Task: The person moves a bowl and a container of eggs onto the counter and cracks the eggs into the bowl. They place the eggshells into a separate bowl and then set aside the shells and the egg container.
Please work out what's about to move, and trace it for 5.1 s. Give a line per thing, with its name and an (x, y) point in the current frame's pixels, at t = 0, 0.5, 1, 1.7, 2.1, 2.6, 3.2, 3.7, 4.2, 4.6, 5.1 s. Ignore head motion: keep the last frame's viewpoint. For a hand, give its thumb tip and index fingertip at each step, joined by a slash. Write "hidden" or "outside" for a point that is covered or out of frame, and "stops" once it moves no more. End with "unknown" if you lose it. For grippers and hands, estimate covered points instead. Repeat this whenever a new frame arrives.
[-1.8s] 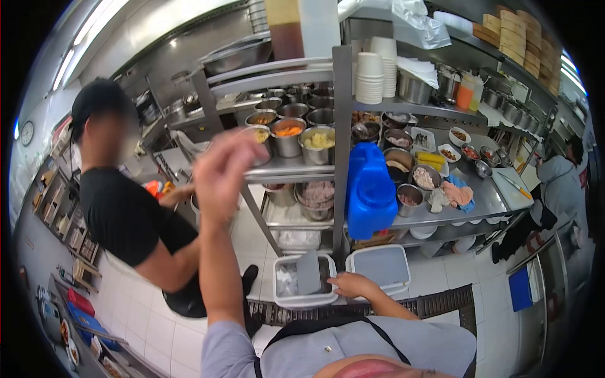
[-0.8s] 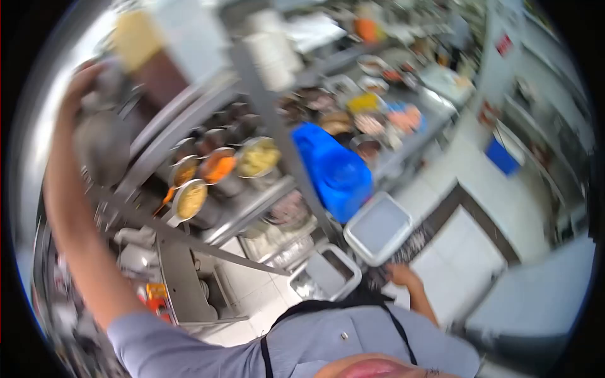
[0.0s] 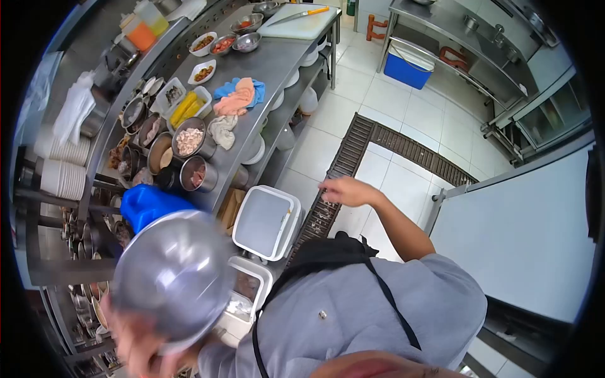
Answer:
large steel mixing bowl: (174, 276) (307, 84) (275, 43) outside outside outside outside outside (283, 10) (280, 23) (276, 38)
steel container of eggs: hidden hidden hidden hidden (132, 25) outside outside (308, 12) stops
white egg: hidden hidden hidden hidden hidden hidden hidden hidden hidden (309, 1) (325, 34)
left hand: (178, 342)/(157, 331) (290, 82)/(289, 70) (177, 8)/(170, 4) (161, 13)/(136, 11) (161, 12)/(134, 14) (161, 11)/(134, 15) (228, 18)/(215, 11) (275, 22)/(264, 18) (265, 31)/(257, 30) (262, 48)/(252, 45) (265, 58)/(256, 60)
right hand: (323, 197)/(319, 186) (327, 83)/(320, 79) (293, 38)/(296, 32) (120, 36)/(120, 41) (132, 26)/(127, 26) outside outside (321, 6)/(321, 8) (314, 5)/(311, 2) (313, 3)/(310, 0) (320, 35)/(321, 33)

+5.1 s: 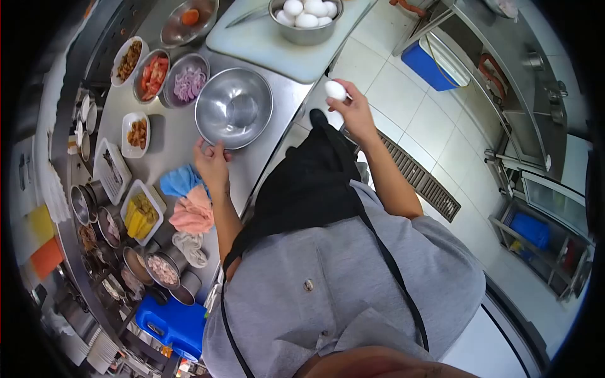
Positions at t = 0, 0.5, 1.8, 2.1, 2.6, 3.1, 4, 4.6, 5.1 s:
white egg: (336, 91) (302, 99) (220, 120) (216, 120) (206, 143) (211, 124) (224, 155) (216, 151) (214, 149)
left hand: (220, 139)/(206, 134) (213, 150)/(198, 147) (221, 123)/(211, 108) (218, 123)/(207, 107) (214, 142)/(194, 137) (218, 126)/(200, 116) (233, 151)/(214, 152) (224, 147)/(204, 149) (221, 146)/(202, 149)
right hand: (326, 97)/(329, 80) (301, 103)/(306, 85) (208, 105)/(222, 107) (208, 111)/(211, 100) (202, 115)/(200, 110) (259, 69)/(256, 64) outside stops

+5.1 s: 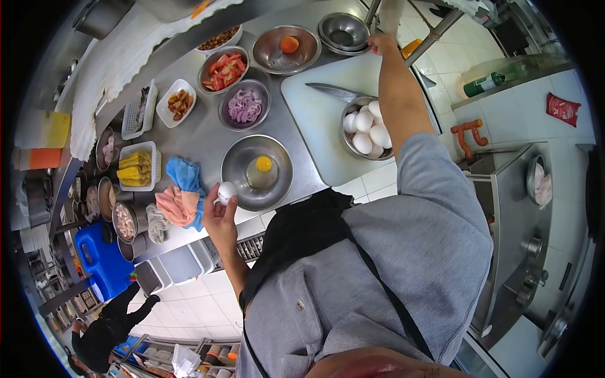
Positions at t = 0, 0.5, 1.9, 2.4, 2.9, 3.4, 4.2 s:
small steel bowl: (343, 31) (345, 31) (213, 116) (203, 152) stops
white egg: (227, 192) (224, 187) (198, 178) (203, 156) stops
white egg: hidden hidden hidden hidden (358, 137) (310, 192) (256, 178)
left hand: (233, 194)/(218, 182) (230, 190)/(217, 178) (205, 180)/(194, 168) (208, 167)/(194, 159) (222, 164)/(213, 153) (233, 173)/(228, 160) (261, 182)/(261, 166)
right hand: (365, 37)/(368, 39) (365, 29)/(368, 30) (234, 91)/(235, 83) (313, 102)/(311, 90) (346, 147)/(350, 128) (307, 196)/(315, 184) (256, 162)/(263, 165)

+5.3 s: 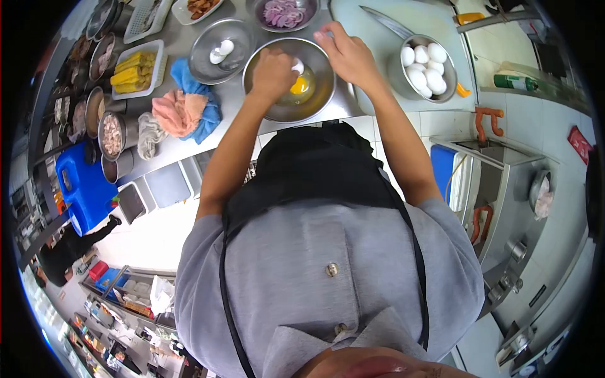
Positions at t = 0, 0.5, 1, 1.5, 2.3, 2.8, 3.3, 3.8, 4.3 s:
white egg: (296, 67) (221, 48) (241, 49) hidden hidden hidden hidden hidden hidden
white egg: hidden hidden (436, 72) (391, 110) (281, 78) (275, 77) (275, 60) hidden hidden
white egg: hidden hidden hidden hidden hidden hidden hidden (433, 51) (393, 114)
left hand: (294, 71)/(290, 63) (224, 54)/(213, 41) (245, 53)/(239, 39) (267, 56)/(264, 40) (290, 83)/(288, 62) (275, 80)/(279, 62) (274, 66)/(271, 46) (228, 49)/(201, 28) (242, 48)/(227, 28)
right hand: (315, 34)/(324, 33) (248, 30)/(254, 18) (435, 79)/(437, 60) (384, 113)/(398, 97) (283, 63)/(291, 70) (278, 67)/(290, 67) (306, 53)/(314, 27) (434, 57)/(439, 46) (386, 114)/(401, 100)

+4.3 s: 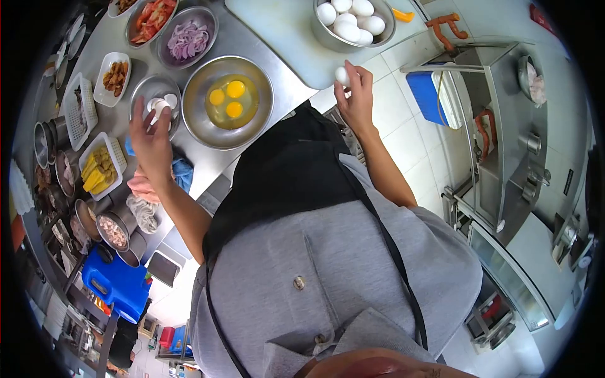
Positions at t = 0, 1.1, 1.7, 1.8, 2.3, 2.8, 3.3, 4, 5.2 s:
white egg: (343, 77) (212, 112) (180, 108) (156, 118) hidden hidden hidden hidden hidden
white egg: hidden hidden hidden hidden (341, 3) (364, 60) (313, 76) (219, 108) hidden
left hand: (165, 106)/(143, 95) (219, 113)/(211, 94) (187, 112)/(171, 96) (167, 118)/(150, 106) (150, 117)/(128, 113) (156, 117)/(138, 110) (206, 107)/(193, 90) (225, 109)/(216, 89) (152, 117)/(129, 113)
right hand: (336, 80)/(344, 60) (207, 103)/(221, 93) (237, 50)/(238, 23) (305, 11)/outside (334, 17)/(345, 4) (353, 66)/(366, 44) (323, 66)/(304, 62) (214, 90)/(225, 93) (329, 11)/(331, 1)

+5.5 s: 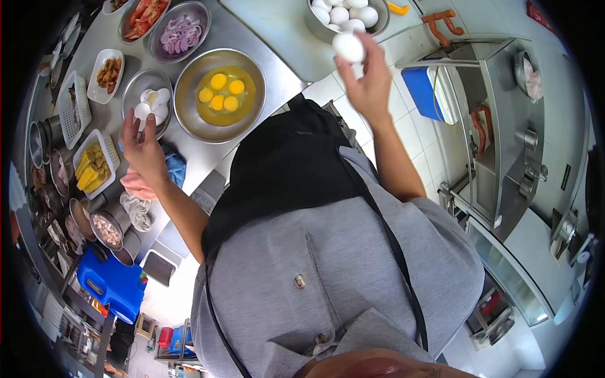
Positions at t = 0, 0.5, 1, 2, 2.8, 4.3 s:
white egg: (349, 47) (288, 71) (209, 96) (194, 95) hidden hidden
white egg: hidden hidden hidden hidden outside (209, 92)
left hand: (150, 112)/(133, 107) (210, 91)/(198, 69) (216, 100)/(206, 78) (203, 103)/(188, 78) (133, 125)/(118, 125) (209, 97)/(203, 77)
right hand: (336, 55)/(352, 34) (297, 54)/(279, 61) (205, 74)/(213, 81) (186, 81)/(189, 57) (344, 7)/outside (200, 70)/(209, 69)

